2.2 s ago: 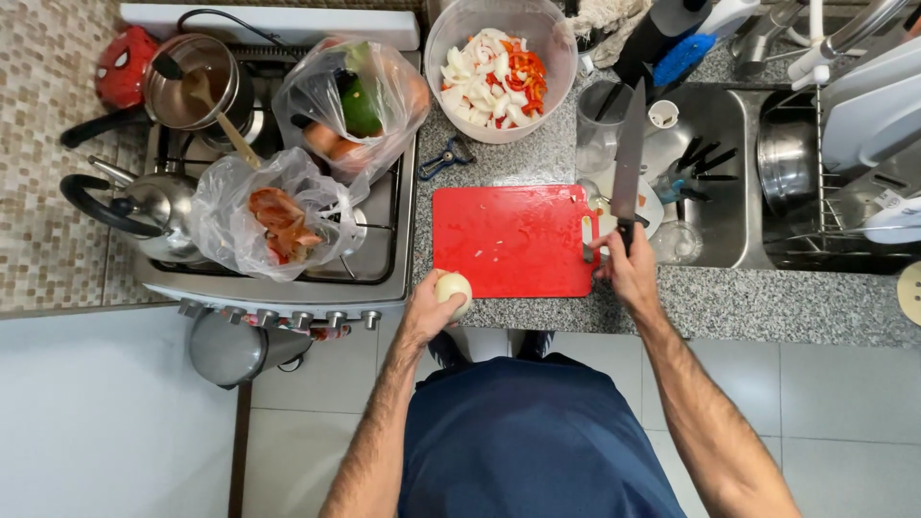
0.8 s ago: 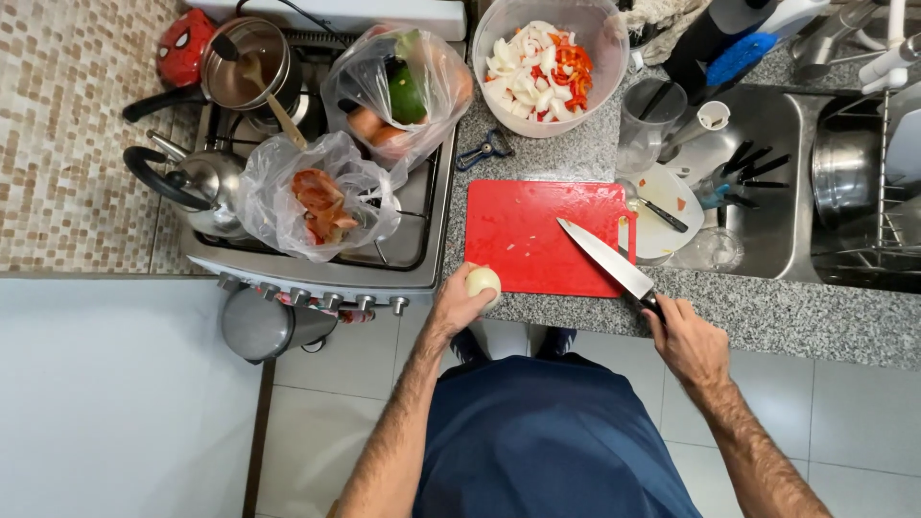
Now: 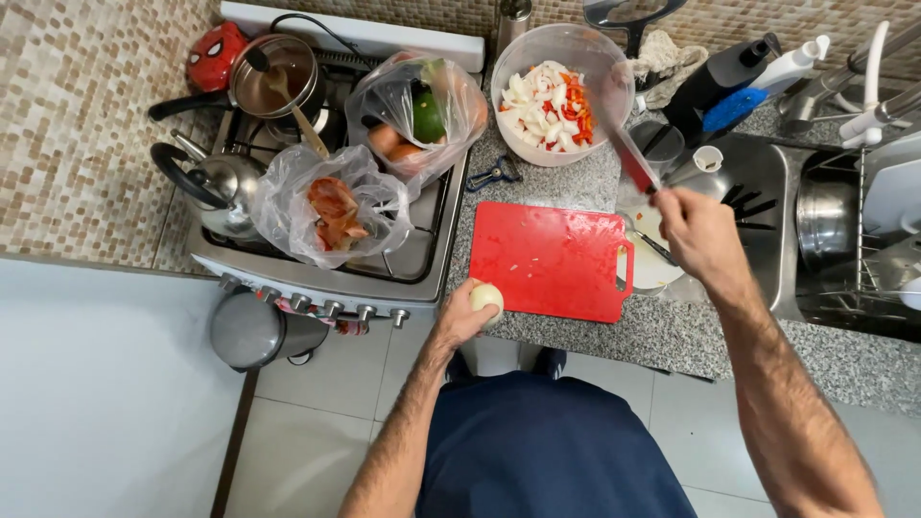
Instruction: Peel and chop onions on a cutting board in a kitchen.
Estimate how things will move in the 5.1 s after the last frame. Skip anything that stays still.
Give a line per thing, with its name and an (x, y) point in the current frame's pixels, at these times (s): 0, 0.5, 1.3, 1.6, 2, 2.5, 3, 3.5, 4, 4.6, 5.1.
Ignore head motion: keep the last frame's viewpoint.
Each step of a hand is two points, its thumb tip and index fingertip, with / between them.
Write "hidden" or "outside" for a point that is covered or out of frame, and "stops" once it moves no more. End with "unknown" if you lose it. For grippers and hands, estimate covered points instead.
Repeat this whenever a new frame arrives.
large kitchen knife with black handle: (633, 155) (593, 269) (707, 272) (721, 296) (641, 301) (616, 308) (589, 295) (589, 292) (585, 289) (575, 285) (578, 284)
peeled onion half: (486, 299) (475, 297) (475, 297) (493, 277) (531, 267) (535, 262) (530, 267) (527, 270) stops
left hand: (491, 311)/(486, 289) (480, 310)/(476, 288) (479, 311)/(476, 291) (495, 296)/(495, 275) (525, 278)/(548, 246) (532, 288)/(537, 248) (519, 292)/(536, 250) (517, 293)/(532, 252) (519, 287)/(521, 251) (519, 282)/(511, 246) (516, 279)/(517, 259)
right hand: (664, 195)/(655, 212) (627, 311)/(635, 308) (705, 322)/(716, 327) (721, 342)/(732, 348) (664, 351)/(662, 360) (657, 351)/(658, 365) (642, 325)/(654, 333) (643, 318)/(661, 326) (638, 315)/(662, 323) (628, 314)/(655, 318) (624, 314)/(655, 316)

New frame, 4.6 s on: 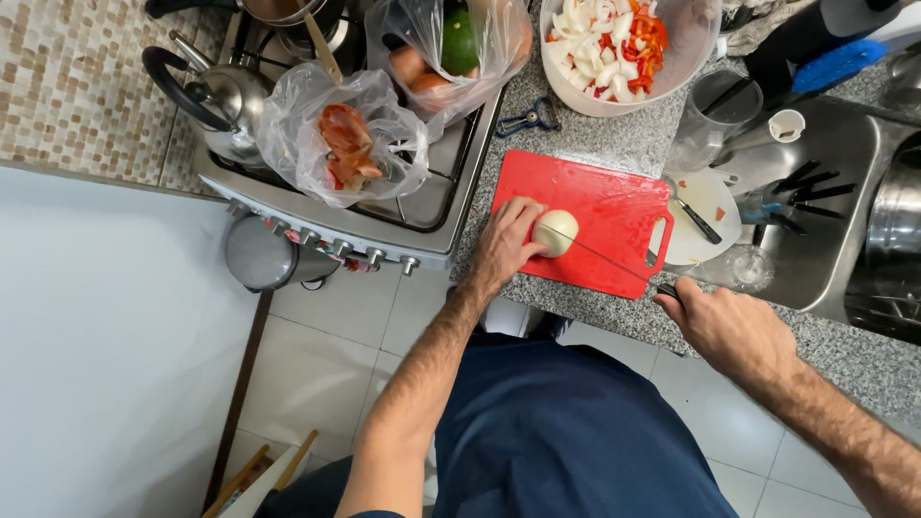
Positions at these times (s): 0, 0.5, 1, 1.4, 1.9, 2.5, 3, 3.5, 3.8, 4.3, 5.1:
large kitchen knife with black handle: (610, 262) (614, 262) (613, 260) (613, 265) (666, 300) (623, 252) (619, 256) (603, 238) (643, 216) (687, 145) (619, 270)
peeled onion half: (554, 232) (556, 232) (557, 233) (557, 235) (560, 233) (588, 228) (595, 222) (596, 223) (596, 222) (592, 235) (596, 228)
left hand: (547, 247)/(545, 208) (545, 245)/(549, 223) (546, 251)/(548, 225) (549, 252)/(556, 226) (550, 250)/(565, 218) (583, 249)/(587, 224) (587, 245)/(594, 221) (591, 245)/(596, 219) (592, 243)/(596, 214) (605, 74)/(634, 49) (586, 242)/(590, 228)
right hand: (665, 303)/(693, 311) (662, 303)/(695, 309) (658, 293)/(695, 300) (651, 295)/(670, 300) (717, 345)/(734, 355) (640, 307)/(645, 315) (632, 295)/(638, 308) (616, 287)/(630, 300) (656, 274)/(678, 283) (697, 206)/(734, 204) (630, 314)/(636, 328)

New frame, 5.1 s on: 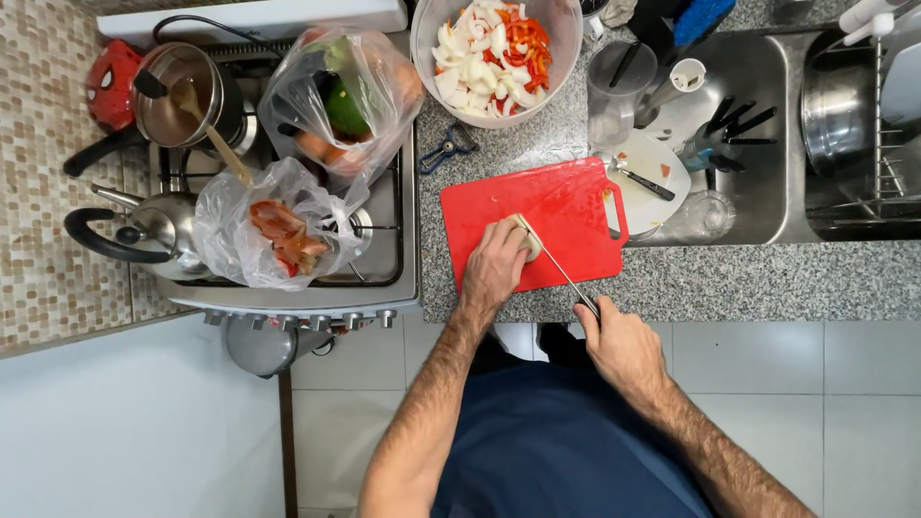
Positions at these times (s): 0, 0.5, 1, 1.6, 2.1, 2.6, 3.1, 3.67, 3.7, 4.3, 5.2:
large kitchen knife with black handle: (560, 269) (552, 259) (555, 251) (544, 254) (545, 241) (538, 255) (540, 231) (564, 187) (563, 178) (573, 76) (636, 205)
bunch of onion slices: hidden hidden (538, 221) (528, 231) (540, 225) (526, 233) (546, 231) (569, 185) (564, 175) (575, 58) hidden
left hand: (527, 249)/(525, 235) (529, 248)/(528, 234) (529, 249)/(526, 237) (527, 248)/(525, 244) (527, 249)/(521, 244) (525, 247)/(520, 246) (524, 246)/(518, 243) (550, 208)/(587, 168) (551, 198)/(594, 154) (578, 94)/(579, 52) (486, 157)/(488, 152)
right hand: (580, 310)/(595, 318) (573, 299)/(589, 306) (572, 297)/(589, 303) (563, 297)/(583, 306) (564, 289)/(581, 295) (553, 292)/(574, 299) (558, 278)/(579, 286) (579, 213)/(613, 210) (578, 203)/(614, 200) (594, 102)/(634, 84) (651, 235)/(693, 248)

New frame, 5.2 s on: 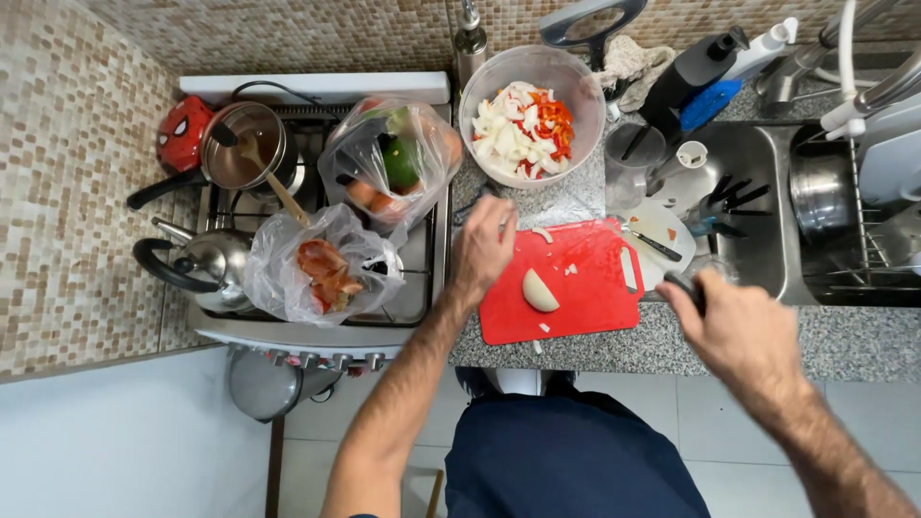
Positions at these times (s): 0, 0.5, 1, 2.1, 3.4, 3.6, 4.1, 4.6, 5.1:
large kitchen knife with black handle: (651, 262) (568, 318) (566, 321) (583, 244) (566, 327) (567, 328) (550, 309) (574, 273) (596, 165)
left hand: (511, 215)/(512, 210) (539, 302)/(534, 290) (537, 302)/(533, 291) (546, 261)/(560, 236) (539, 311)/(533, 294) (538, 311)/(533, 295) (542, 308)/(537, 297) (532, 296)/(532, 285) (548, 167)/(560, 148)
right hand: (667, 289)/(705, 303) (590, 362)/(607, 378) (587, 360)/(604, 374) (609, 290)/(633, 288) (586, 367)/(602, 378) (586, 365)/(602, 373) (574, 353)/(592, 362) (607, 325)/(631, 328) (620, 214)/(647, 210)

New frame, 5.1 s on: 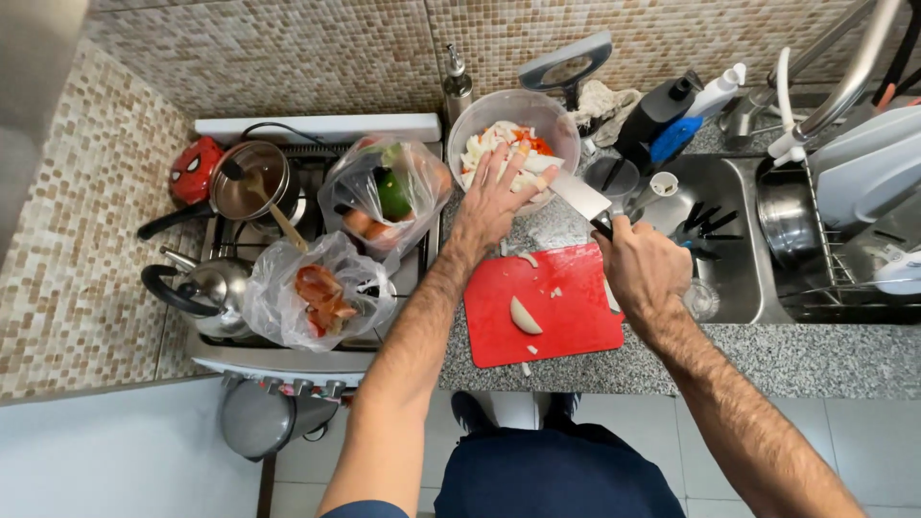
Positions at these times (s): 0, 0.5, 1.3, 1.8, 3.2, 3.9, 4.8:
large kitchen knife with black handle: (576, 194) (588, 320) (553, 351) (537, 330) (581, 325) (550, 353) (534, 328)
left hand: (533, 196)/(543, 179) (503, 280)/(507, 272) (527, 331)/(521, 321) (529, 330)/(525, 320) (497, 290)/(502, 281) (523, 332)/(515, 320) (522, 329)/(516, 317)
right hand: (601, 239)/(625, 236) (606, 361)/(625, 383) (570, 383)/(590, 400) (561, 371)/(583, 380) (603, 364)/(621, 386) (568, 385)/(586, 399) (562, 368)/(584, 370)

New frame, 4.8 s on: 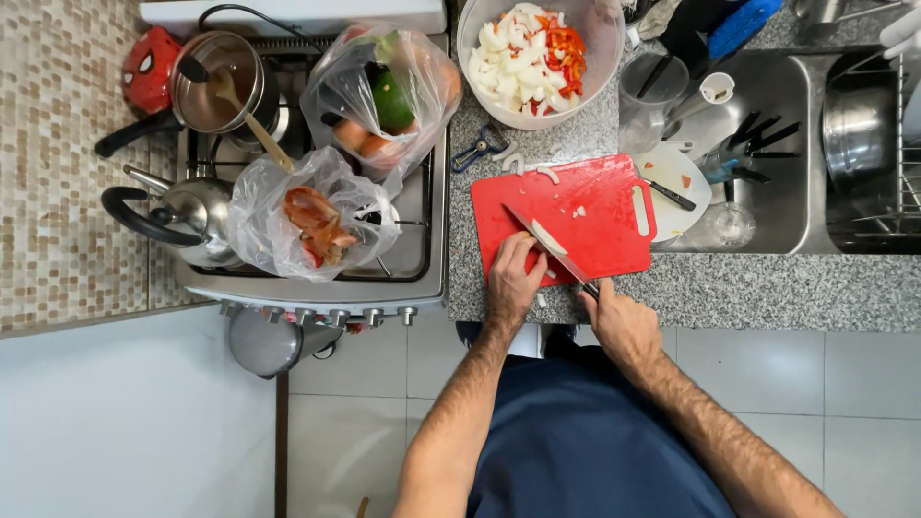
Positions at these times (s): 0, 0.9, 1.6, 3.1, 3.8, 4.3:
large kitchen knife with black handle: (555, 253) (595, 102) (576, 279) (570, 271) (583, 281) (618, 251)
left hand: (542, 254)/(536, 241) (563, 74)/(566, 65) (526, 255)/(544, 228) (531, 254)/(542, 241) (536, 256)/(541, 238) (548, 231)/(549, 221)
right hand: (584, 296)/(605, 298) (618, 148)/(646, 143) (603, 311)/(618, 320) (593, 300)/(618, 306) (614, 320)/(638, 322) (651, 293)/(696, 289)

